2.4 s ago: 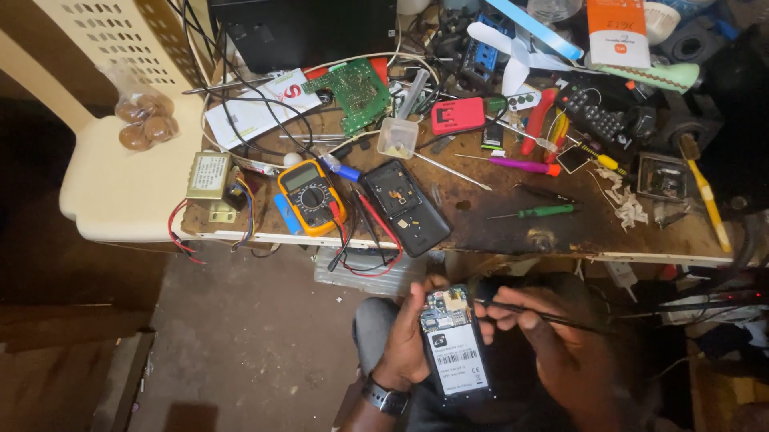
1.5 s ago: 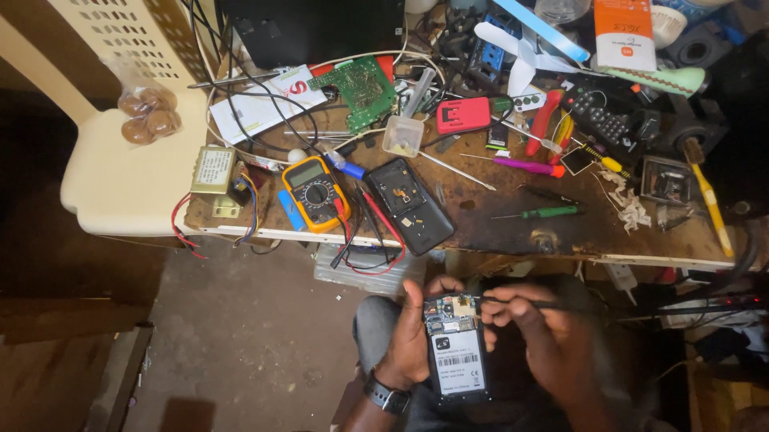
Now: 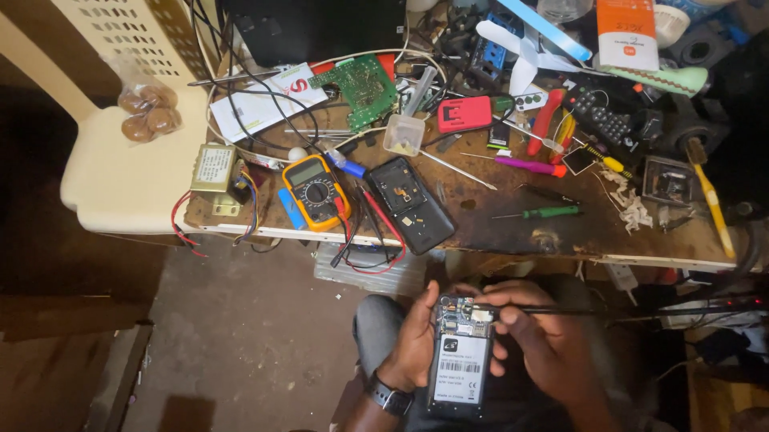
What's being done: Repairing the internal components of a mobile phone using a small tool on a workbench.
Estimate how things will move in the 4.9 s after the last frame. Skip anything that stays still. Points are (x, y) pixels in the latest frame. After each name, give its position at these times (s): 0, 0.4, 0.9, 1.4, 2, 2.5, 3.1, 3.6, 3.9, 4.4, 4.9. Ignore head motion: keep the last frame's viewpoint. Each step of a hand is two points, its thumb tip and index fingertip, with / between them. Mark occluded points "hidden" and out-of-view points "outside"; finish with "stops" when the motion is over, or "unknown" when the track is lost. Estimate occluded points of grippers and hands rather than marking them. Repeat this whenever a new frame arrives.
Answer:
black tweezers: (538, 310) (535, 313) (537, 308) (534, 304) (534, 293) (531, 306) (537, 311) (525, 288) (529, 289) (537, 290) hidden
left hand: (433, 282)/(507, 298) (439, 289)/(503, 302) (443, 291)/(493, 304) (449, 296)/(498, 304) (453, 302)/(511, 334) (453, 300)/(509, 327) (456, 302)/(508, 319) (452, 306)/(503, 331) (450, 305)/(506, 335) (452, 303)/(509, 346) (449, 292)/(495, 339)
right hand: (509, 310)/(486, 301) (498, 315)/(475, 307) (509, 310)/(490, 302) (510, 308)/(487, 302) (515, 296)/(493, 305) (516, 307)/(496, 308) (518, 312)/(494, 310) (511, 293)/(483, 309) (515, 298)/(494, 305) (520, 297)/(500, 300) (483, 319)/(470, 298)

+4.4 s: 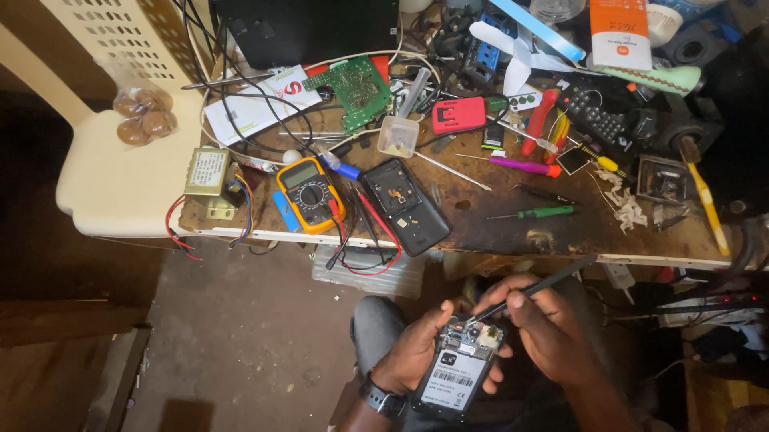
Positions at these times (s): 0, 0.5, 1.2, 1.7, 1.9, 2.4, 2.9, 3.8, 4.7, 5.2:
opened smartphone with white battery label: (458, 368) (456, 359) (454, 357) (457, 358) (457, 356) (449, 338) stops
black tweezers: (531, 290) hidden hidden hidden hidden (417, 198) (479, 240) (500, 271) (547, 256) (543, 213)
left hand: (447, 304)/(504, 347) (445, 293)/(491, 340) (446, 293)/(467, 314) (455, 299)/(478, 308) (450, 292)/(483, 333) (415, 278)/(481, 301) (409, 280)/(483, 304) (419, 286)/(491, 315) (416, 284)/(492, 312) (418, 279)/(486, 307)
right hand: (514, 298)/(494, 301) (478, 320)/(464, 300) (473, 320)/(464, 311) (475, 317)/(468, 309) (479, 308)/(476, 303) (423, 212)/(423, 209) (465, 248)/(455, 242) (491, 288)/(473, 273) (542, 268)/(517, 270) (538, 213)/(534, 191)

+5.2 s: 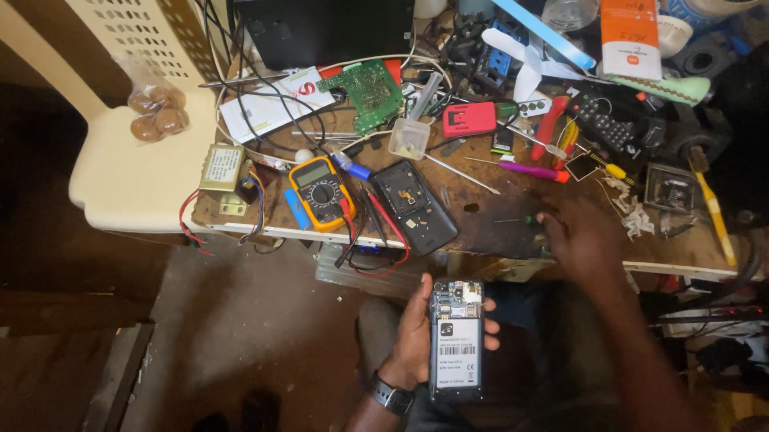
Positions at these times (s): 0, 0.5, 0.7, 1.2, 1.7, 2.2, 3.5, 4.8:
opened smartphone with white battery label: (457, 340) (458, 336) (455, 332) (458, 336) (459, 339) (465, 339) (471, 350) (471, 353)
black tweezers: (553, 214) (550, 184) stops
tiny phone component: (445, 194) hidden hidden hidden (448, 191) (487, 239) hidden hidden
left hand: (425, 278)/(492, 307) (430, 283)/(494, 302) (427, 279)/(492, 297) (431, 284)/(496, 302) (433, 287)/(500, 307) (449, 307)/(487, 289) (463, 309)/(497, 320) (462, 306)/(464, 341)
right hand: (545, 217)/(541, 195) (452, 193)/(453, 196) (459, 188)/(456, 196) (459, 200)/(456, 195) (452, 200)/(451, 190) (492, 241)/(486, 233) (503, 323)/(486, 311) (494, 311)/(482, 303)

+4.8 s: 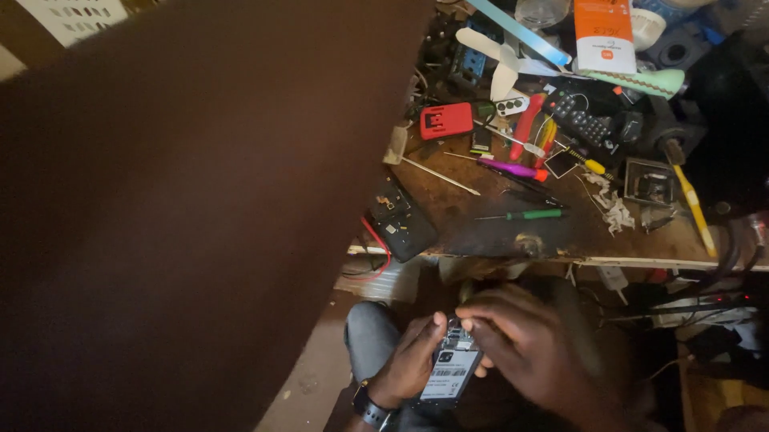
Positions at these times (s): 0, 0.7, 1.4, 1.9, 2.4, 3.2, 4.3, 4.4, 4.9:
left hand: (440, 316)/(445, 351) (442, 309)/(477, 343) (452, 323)/(486, 365) (446, 322)/(471, 367) (451, 352)/(454, 321) (442, 330)/(456, 327) (445, 312)/(484, 358) (444, 313)/(485, 359) (438, 308)/(446, 341)
right hand: (469, 323)/(458, 314) (462, 307)/(454, 308) (468, 318)/(461, 323) (479, 335)/(470, 326) (477, 331)/(472, 325) (463, 323)/(462, 320) (469, 307)/(463, 310) (469, 307)/(466, 315) (463, 315)/(455, 307)

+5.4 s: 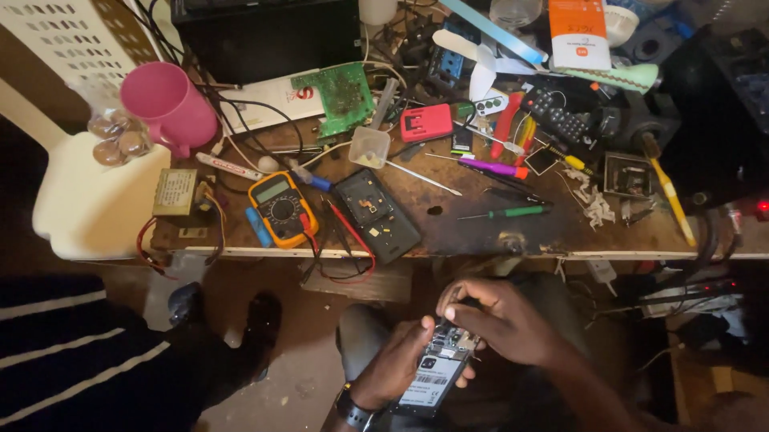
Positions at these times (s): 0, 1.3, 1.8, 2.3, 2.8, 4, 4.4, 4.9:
left hand: (431, 320)/(475, 349) (428, 316)/(474, 344) (422, 308)/(441, 337) (430, 309)/(465, 346) (430, 317)/(476, 343) (427, 312)/(434, 346) (426, 307)/(445, 336) (431, 314)/(467, 355)

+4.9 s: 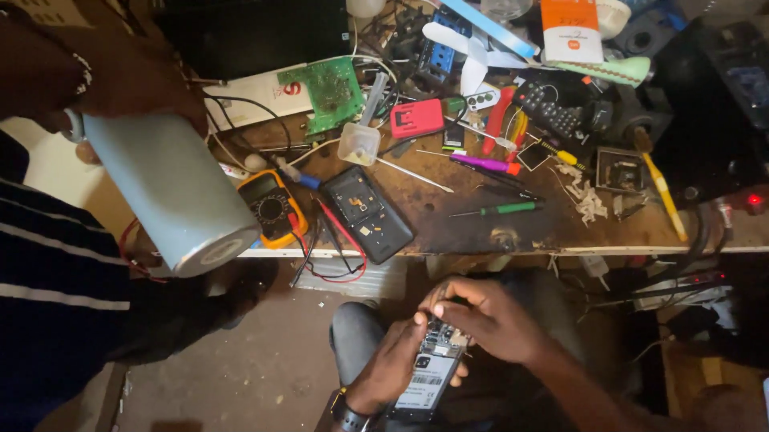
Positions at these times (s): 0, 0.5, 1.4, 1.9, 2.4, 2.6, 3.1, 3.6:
left hand: (422, 315)/(460, 355) (413, 312)/(468, 350) (421, 349)/(419, 317) (410, 317)/(441, 348) (415, 338)/(432, 318) (410, 315)/(449, 353) (412, 329)/(437, 338) (424, 347)/(429, 320)
right hand: (437, 306)/(428, 314) (434, 308)/(430, 317) (442, 330)/(440, 319) (445, 328)/(440, 327) (445, 322)/(439, 324) (445, 322)/(438, 326) (443, 323)/(437, 325) (444, 327)/(441, 317)

